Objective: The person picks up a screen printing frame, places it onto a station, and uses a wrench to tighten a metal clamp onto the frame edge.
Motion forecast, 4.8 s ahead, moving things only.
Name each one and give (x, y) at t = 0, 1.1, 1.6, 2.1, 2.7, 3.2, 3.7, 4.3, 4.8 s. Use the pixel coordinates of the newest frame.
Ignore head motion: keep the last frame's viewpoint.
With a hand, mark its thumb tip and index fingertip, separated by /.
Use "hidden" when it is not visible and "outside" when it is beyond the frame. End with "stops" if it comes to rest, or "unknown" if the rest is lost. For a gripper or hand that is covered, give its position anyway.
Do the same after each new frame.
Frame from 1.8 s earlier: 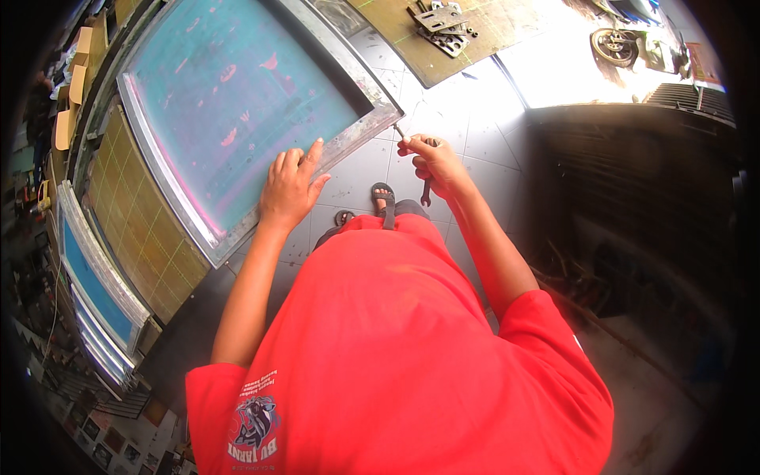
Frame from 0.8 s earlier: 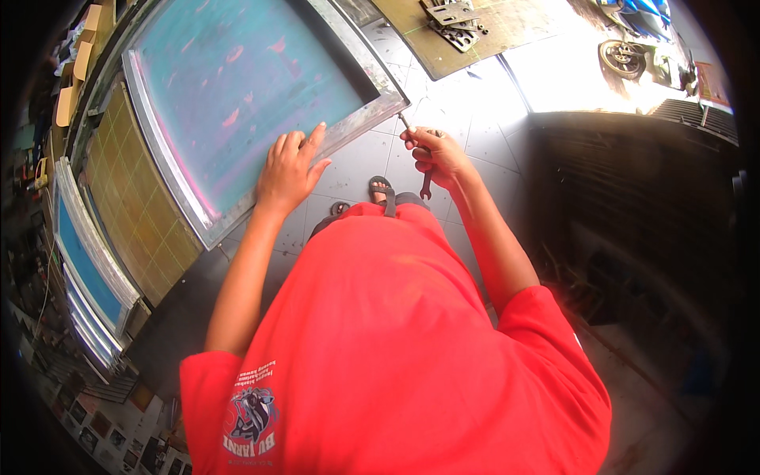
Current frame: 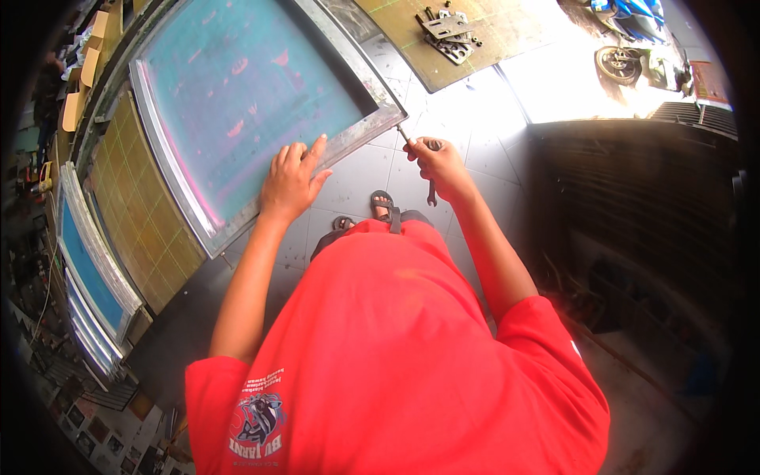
left hand: (326, 172)/(322, 136) (329, 174)/(318, 136) (225, 269)/(208, 267) (226, 262)/(232, 263) (231, 257)/(235, 261) stops

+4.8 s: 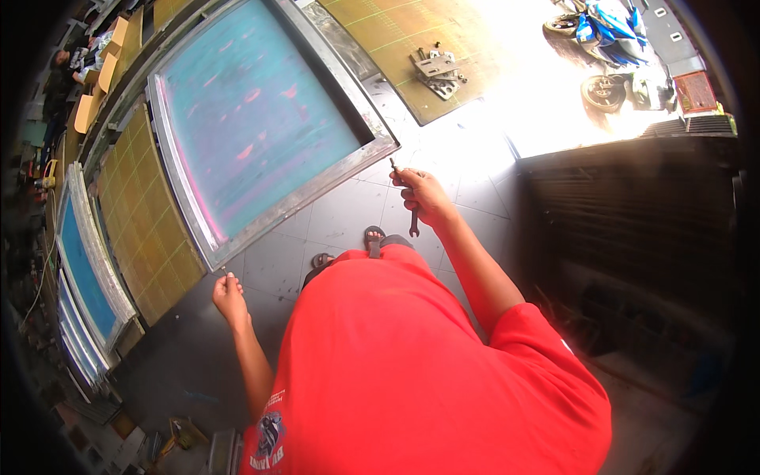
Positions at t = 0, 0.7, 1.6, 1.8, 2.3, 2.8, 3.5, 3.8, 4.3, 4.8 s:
dark open-end wrench: (416, 207) (454, 95) (231, 281) (207, 277) (199, 286) (211, 277) (247, 249) (245, 248) (208, 278) (226, 265)
left hand: (229, 273)/(233, 277) (235, 271)/(240, 269) (230, 288)/(223, 277) (217, 277)/(215, 270) (177, 276)/(197, 291) (205, 259)/(222, 276) (259, 234)/(256, 250) (257, 233)/(253, 247) (200, 270)/(210, 277) (225, 250)/(230, 267)
right hand: (398, 171)/(394, 175) (438, 86)/(446, 85) (208, 234)/(213, 255) (179, 254)/(189, 272) (282, 179)/(285, 161) (301, 172)/(305, 161) stops

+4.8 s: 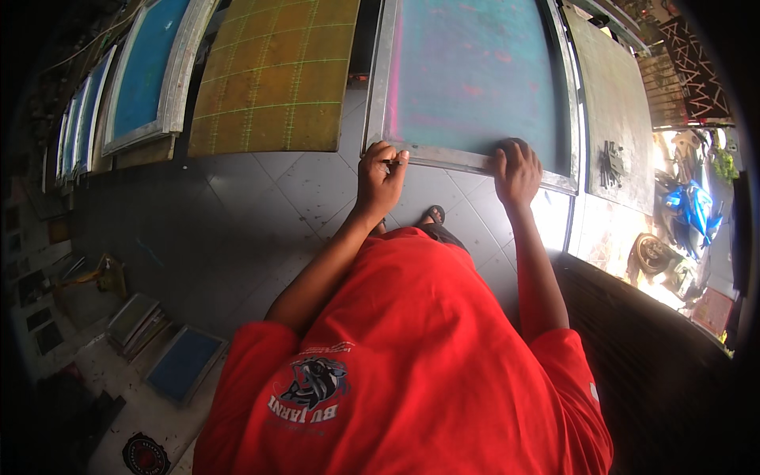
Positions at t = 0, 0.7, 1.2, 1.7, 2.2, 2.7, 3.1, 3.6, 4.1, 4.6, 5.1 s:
dark open-end wrench: (386, 162) (381, 148) (305, 123) (364, 190) (361, 212) stops
left hand: (402, 149)/(387, 167) (397, 137)/(383, 160) (300, 97)/(297, 129) (385, 183)/(371, 185) (375, 175)/(374, 186) (374, 176)/(376, 185) (377, 178)/(377, 184) stops

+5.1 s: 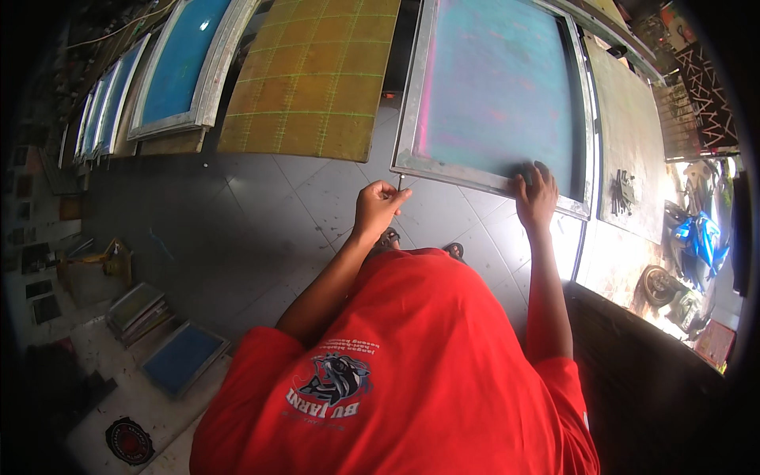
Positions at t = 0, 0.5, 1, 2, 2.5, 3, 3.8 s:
dark open-end wrench: (386, 228) (390, 227) (393, 230) (354, 186) (357, 186) stops
left hand: (405, 190)/(400, 197) (399, 185)/(400, 195) (397, 189)/(401, 197) (390, 151)/(386, 162) (401, 152)/(394, 165) stops
right hand: (520, 177)/(528, 165) (519, 177)/(525, 167) (519, 177)/(527, 166) (391, 186)/(392, 193) (396, 188)/(396, 195) (403, 192)/(399, 199) (398, 188)/(395, 193)

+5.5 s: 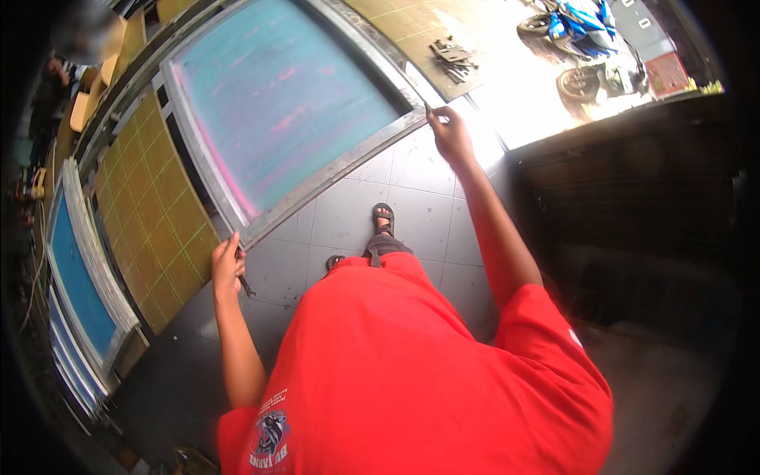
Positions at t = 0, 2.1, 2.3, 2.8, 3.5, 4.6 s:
aluminum screen printing frame with pink-stained teal mesh: (283, 97) (273, 92) (260, 96) (112, 240) (85, 293) (86, 276)
dark open-end wrench: (240, 274) (436, 68) (436, 68) (436, 68) hidden hidden
left hand: (235, 230)/(239, 243) (232, 204)/(230, 223) (225, 228)/(222, 243) (110, 353)/(102, 360) (91, 356)/(89, 358) (90, 338)/(83, 340)
right hand: (430, 116)/(431, 117) (405, 91)/(415, 98) (414, 95)/(415, 104) (179, 220)/(175, 197) (97, 302)/(105, 289) (182, 317)/(182, 305)

